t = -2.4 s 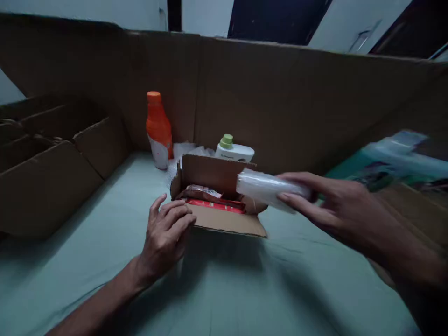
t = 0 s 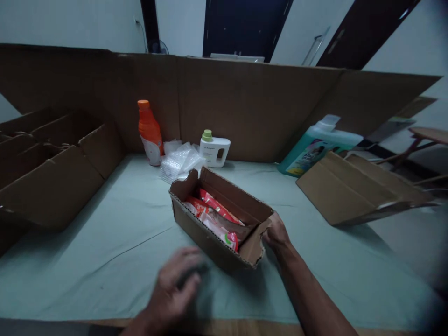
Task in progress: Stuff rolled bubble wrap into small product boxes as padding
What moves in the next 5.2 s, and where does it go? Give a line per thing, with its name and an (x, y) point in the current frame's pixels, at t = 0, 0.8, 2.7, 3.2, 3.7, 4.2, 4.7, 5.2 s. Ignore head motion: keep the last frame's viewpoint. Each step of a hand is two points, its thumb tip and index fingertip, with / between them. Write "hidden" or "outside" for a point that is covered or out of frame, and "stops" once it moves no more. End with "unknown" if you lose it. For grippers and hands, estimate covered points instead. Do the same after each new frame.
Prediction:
small cardboard box with red and pink packets: (203, 214) (195, 219) (373, 247) stops
rolled piece of bubble wrap: (189, 199) (165, 218) hidden hidden hidden hidden hidden hidden
long bubble wrap strip: (179, 163) (179, 163) (179, 163) (176, 160) (182, 146) (216, 210) (200, 231) (202, 224)
left hand: (197, 283)/(203, 263) (161, 235)/(154, 216) (198, 251)/(205, 241) (173, 211)/(177, 206) (167, 199)/(154, 185) (202, 229)/(207, 225) (171, 226)/(172, 220) (164, 215)/(172, 208)

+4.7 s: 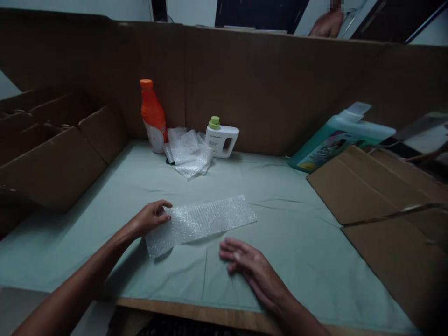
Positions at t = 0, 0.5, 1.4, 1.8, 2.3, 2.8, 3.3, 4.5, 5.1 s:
long bubble wrap strip: (202, 222) (204, 214) (208, 211) (208, 211) (208, 211) (208, 211) (208, 211) (222, 253) (187, 285)
small cardboard box with shiny snack packet: (49, 168) (49, 168) (49, 168) (46, 173) (145, 205) (173, 188) (229, 175) stops
left hand: (172, 215)/(173, 209) (165, 203)/(174, 197) (104, 200)/(93, 180) (22, 177)/(24, 181) (107, 237)/(106, 224) (152, 218)/(147, 204) (193, 212)/(185, 192) (172, 256)/(173, 254) (151, 323)/(159, 304)
right hand: (232, 247)/(226, 238) (246, 209)/(247, 208) unknown

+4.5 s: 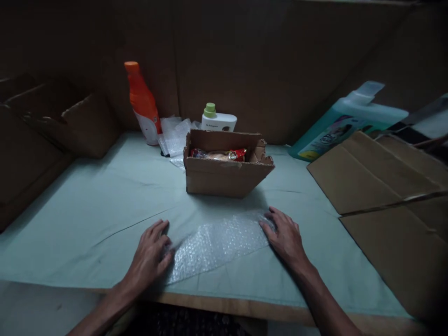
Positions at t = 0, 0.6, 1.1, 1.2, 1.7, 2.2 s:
long bubble wrap strip: (217, 245) (181, 277) (196, 249) (196, 250) (188, 249) (185, 245)
left hand: (168, 248)/(168, 247) (142, 316)/(153, 296) (184, 256)/(177, 229) (181, 258)/(176, 230) (169, 269)/(180, 253) (175, 267)/(186, 251)
right hand: (261, 220)/(262, 216) (208, 223)/(203, 203) (215, 275)/(213, 252) (206, 294)/(201, 271) (205, 274)/(199, 263) (197, 266)/(191, 255)

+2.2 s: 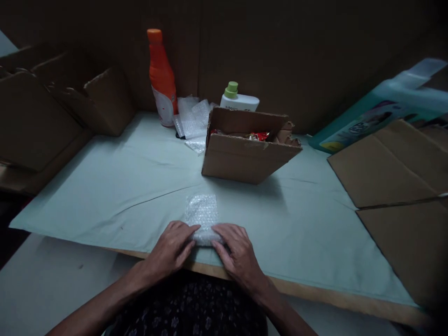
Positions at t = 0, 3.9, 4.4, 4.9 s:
long bubble wrap strip: (202, 222) (283, 160) hidden hidden
small cardboard box with shiny snack packet: (246, 147) (214, 148) (372, 170) (394, 165)
left hand: (193, 240)/(203, 227) (183, 177)/(177, 167) (310, 163)/(310, 139) (334, 193)/(327, 165)
right hand: (214, 241)/(208, 231) (243, 195)/(268, 146) (343, 193)/(398, 186) (334, 199)/(360, 195)

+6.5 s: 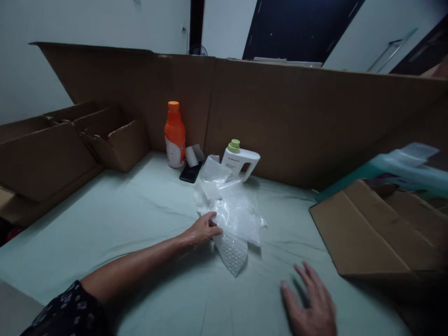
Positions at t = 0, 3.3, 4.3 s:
small cardboard box with red packet: (118, 140) (111, 211) (237, 216)
pile of bubble wrap sheets: (227, 201) (183, 176) (183, 176)
left hand: (223, 230)/(218, 213) (98, 241)/(85, 240) (199, 233)/(200, 215)

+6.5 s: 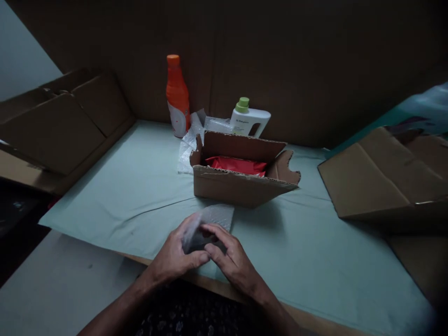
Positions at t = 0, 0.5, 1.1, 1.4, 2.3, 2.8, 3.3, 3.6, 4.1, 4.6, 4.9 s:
small cardboard box with red packet: (240, 171) (240, 171) (240, 171) (240, 171) (238, 159) (235, 153) stops
long bubble wrap strip: (206, 230) (209, 236) (208, 232) (211, 235) (227, 232) (222, 233) (223, 232) (238, 258) (233, 268) (225, 228) (223, 226)
left hand: (208, 250)/(204, 219) (204, 242)/(211, 238) (209, 245)/(206, 233) (190, 236)/(193, 239) (201, 179)/(202, 171) (210, 241)/(218, 218) (177, 224)/(175, 218) (191, 208)/(199, 201) (204, 290)/(231, 265) (213, 243)/(212, 217) (214, 258)/(219, 237)
right hand: (204, 245)/(198, 228) (212, 241)/(210, 231) (198, 263)/(202, 231) (232, 243)/(224, 242) (251, 188)/(255, 183) (227, 237)/(220, 221) (269, 232)/(269, 227) (271, 296)/(259, 259) (268, 334)/(240, 308) (238, 275)/(232, 255) (236, 257)/(228, 251)

